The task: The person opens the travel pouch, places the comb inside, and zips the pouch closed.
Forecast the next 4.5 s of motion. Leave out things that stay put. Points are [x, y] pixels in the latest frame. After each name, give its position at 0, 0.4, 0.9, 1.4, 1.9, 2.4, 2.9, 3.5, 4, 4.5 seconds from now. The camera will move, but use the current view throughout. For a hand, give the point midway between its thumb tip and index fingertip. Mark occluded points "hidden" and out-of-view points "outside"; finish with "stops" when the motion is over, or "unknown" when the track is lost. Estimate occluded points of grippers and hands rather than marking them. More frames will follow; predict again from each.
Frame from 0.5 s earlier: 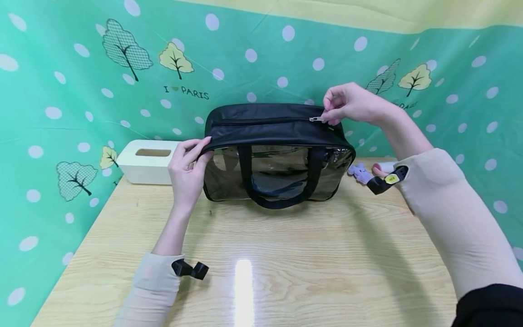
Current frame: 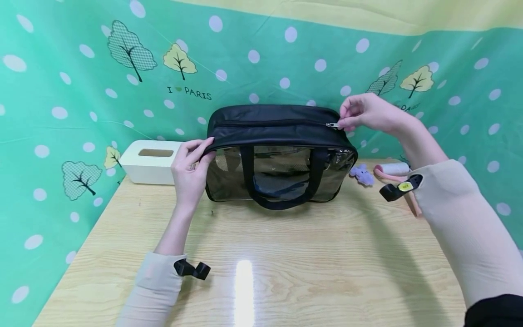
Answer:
right hand: [339, 122] [346, 124] [353, 129] [357, 132] [360, 138] [360, 145] [358, 147] [361, 155] [357, 159] [351, 162]

